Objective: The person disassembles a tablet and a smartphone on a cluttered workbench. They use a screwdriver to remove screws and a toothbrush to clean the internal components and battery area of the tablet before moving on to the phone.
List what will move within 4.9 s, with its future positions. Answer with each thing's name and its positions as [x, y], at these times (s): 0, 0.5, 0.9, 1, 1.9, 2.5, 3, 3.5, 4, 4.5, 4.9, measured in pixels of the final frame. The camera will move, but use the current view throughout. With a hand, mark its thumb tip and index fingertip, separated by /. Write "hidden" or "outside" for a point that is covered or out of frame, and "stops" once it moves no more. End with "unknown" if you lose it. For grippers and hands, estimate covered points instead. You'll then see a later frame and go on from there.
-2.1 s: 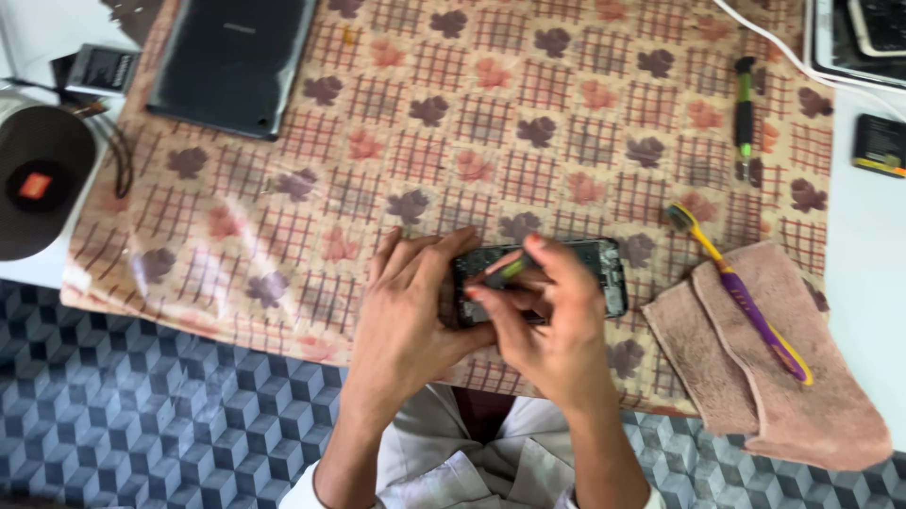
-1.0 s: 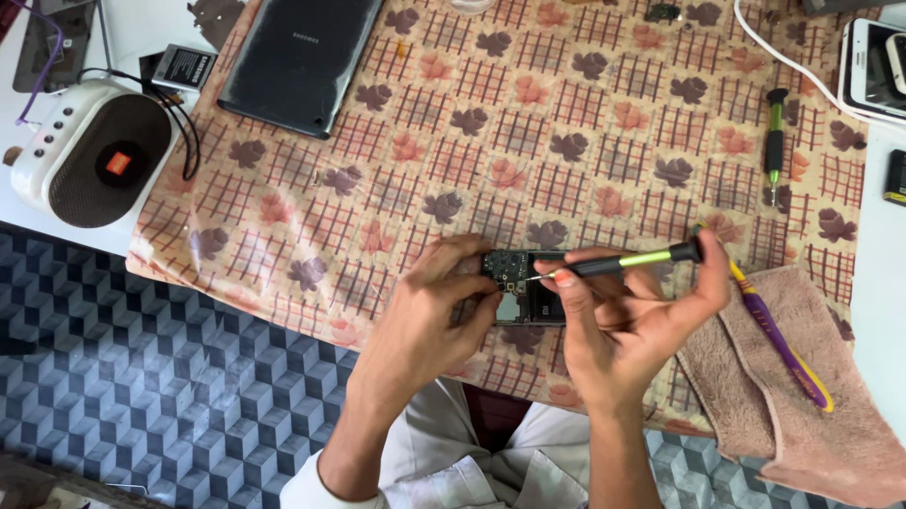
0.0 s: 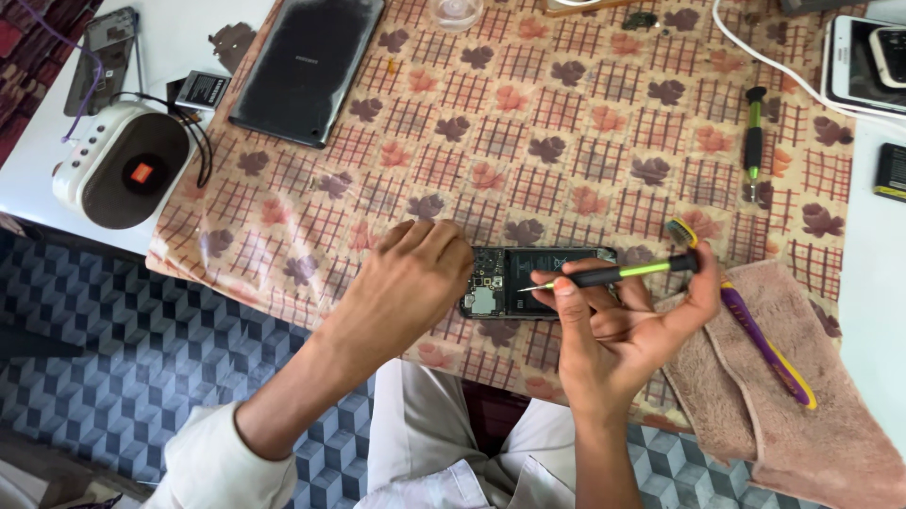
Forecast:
green and black screwdriver: [612, 274] [539, 274] [617, 280] [600, 274] [567, 267] [578, 268] [578, 270] [571, 268] [562, 272] [512, 337] [516, 341]
left hand: [467, 268]/[457, 254] [488, 340]/[471, 249] [505, 334]/[491, 251] [504, 334]/[492, 251] [493, 334]/[481, 239] [499, 337]/[486, 244] [496, 335]/[486, 242] [499, 335]/[489, 238] [499, 343]/[480, 230] [489, 336]/[479, 221] [488, 341]/[479, 222]
right hand: [563, 281]/[684, 245] [516, 287]/[577, 246] [576, 277]/[686, 266] [568, 276]/[667, 259] [538, 274]/[609, 242] [553, 269]/[628, 247] [549, 271]/[624, 247] [543, 270]/[613, 249] [537, 273]/[603, 265] [498, 326]/[507, 319] [501, 322]/[513, 320]

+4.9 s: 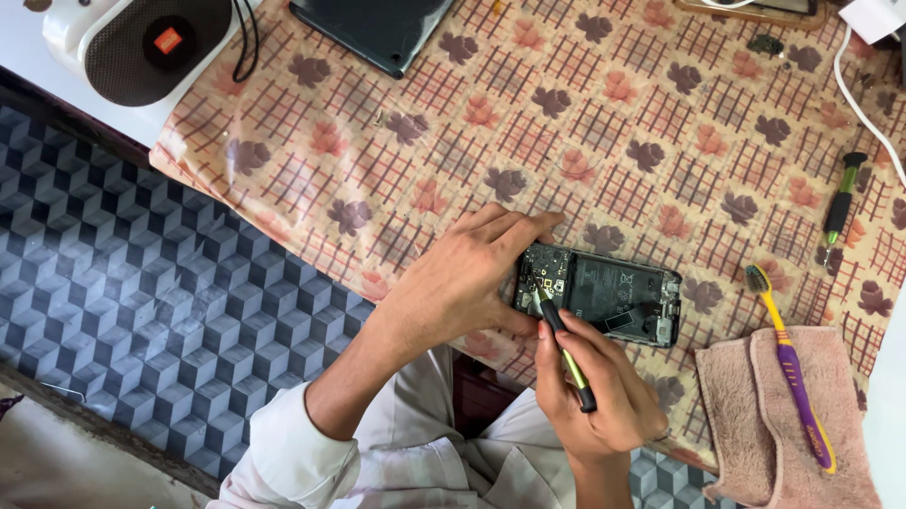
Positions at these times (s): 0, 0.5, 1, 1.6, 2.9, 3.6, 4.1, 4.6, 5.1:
green and black screwdriver: [563, 348] [530, 327] [565, 325] [691, 342] [653, 337] [650, 337] [649, 339] [660, 332] [645, 332]
phone circuit board: [542, 279] [542, 279] [555, 279] [549, 274] [541, 146] [545, 148] [549, 154] [548, 133] [555, 132]
left hand: [525, 338]/[553, 214] [513, 327]/[555, 220] [538, 334]/[564, 230] [544, 330]/[558, 234] [508, 139]/[524, 140] [506, 147]/[524, 141] [515, 162]/[529, 149] [519, 144]/[534, 132] [524, 152]/[530, 123]
right hand: [549, 324]/[567, 327] [517, 341]/[515, 341] [554, 354]/[551, 356] [674, 326]/[688, 344] [642, 330]/[662, 339] [637, 331]/[657, 339] [635, 333]/[653, 341] [655, 328]/[669, 328] [639, 328]/[656, 328]

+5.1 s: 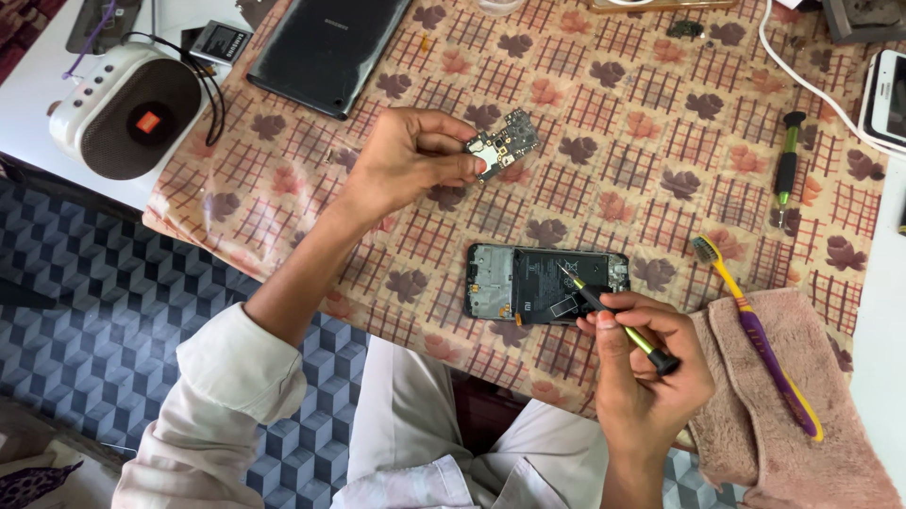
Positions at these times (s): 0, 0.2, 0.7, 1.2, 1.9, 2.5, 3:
green and black screwdriver: [619, 321] [617, 322] [621, 321] [625, 318] [638, 321] [711, 269] [669, 260]
opened smartphone: [546, 286] [546, 286] [546, 286] [546, 286] [549, 286] [545, 260] [547, 271]
phone circuit board: [501, 144] [505, 146] [478, 105] [462, 126] [457, 137] stops
left hand: [474, 166]/[477, 140] [476, 167]/[482, 146] [446, 127]/[442, 113] [441, 140]/[440, 112] [497, 336]/[486, 235] [498, 304]/[482, 214] [495, 314]/[497, 216]
right hand: [604, 316]/[621, 314] [603, 318]/[619, 317] [605, 318]/[622, 316] [607, 314]/[624, 311] [635, 324]/[668, 321] [681, 314]/[706, 275] [760, 326]/[779, 302]

